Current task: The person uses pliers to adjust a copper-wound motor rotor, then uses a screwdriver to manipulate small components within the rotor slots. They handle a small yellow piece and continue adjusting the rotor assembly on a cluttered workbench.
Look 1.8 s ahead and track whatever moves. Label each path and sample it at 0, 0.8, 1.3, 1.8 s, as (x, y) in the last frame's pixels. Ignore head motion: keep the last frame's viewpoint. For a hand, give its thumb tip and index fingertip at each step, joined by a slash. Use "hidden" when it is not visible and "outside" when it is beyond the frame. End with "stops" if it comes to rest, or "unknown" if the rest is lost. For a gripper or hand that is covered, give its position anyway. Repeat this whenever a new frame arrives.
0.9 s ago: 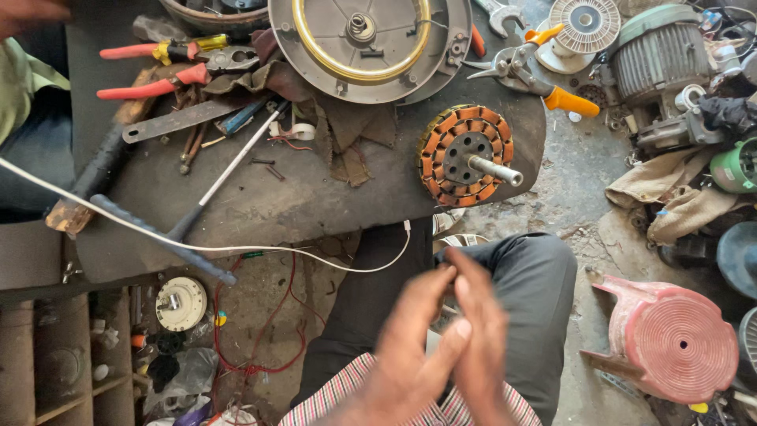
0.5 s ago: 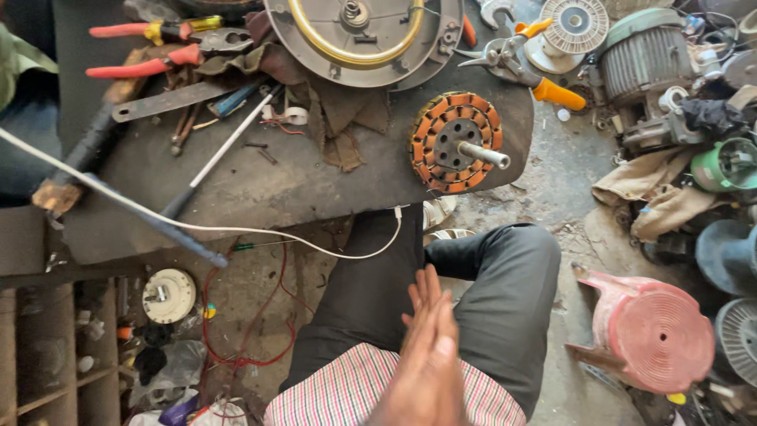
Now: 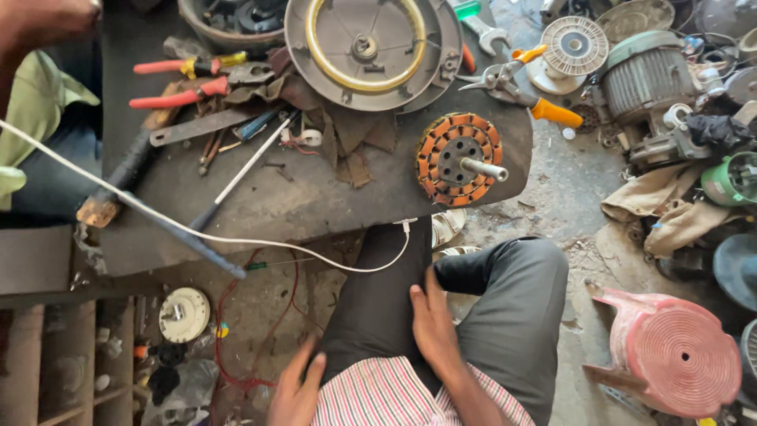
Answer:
left hand: (324, 353)/(316, 332) (304, 383)/(276, 334) (317, 375)/(289, 330) unknown
right hand: (416, 284)/(429, 262) (310, 343)/(320, 326) (309, 322)/(324, 305) (306, 321)/(326, 307)

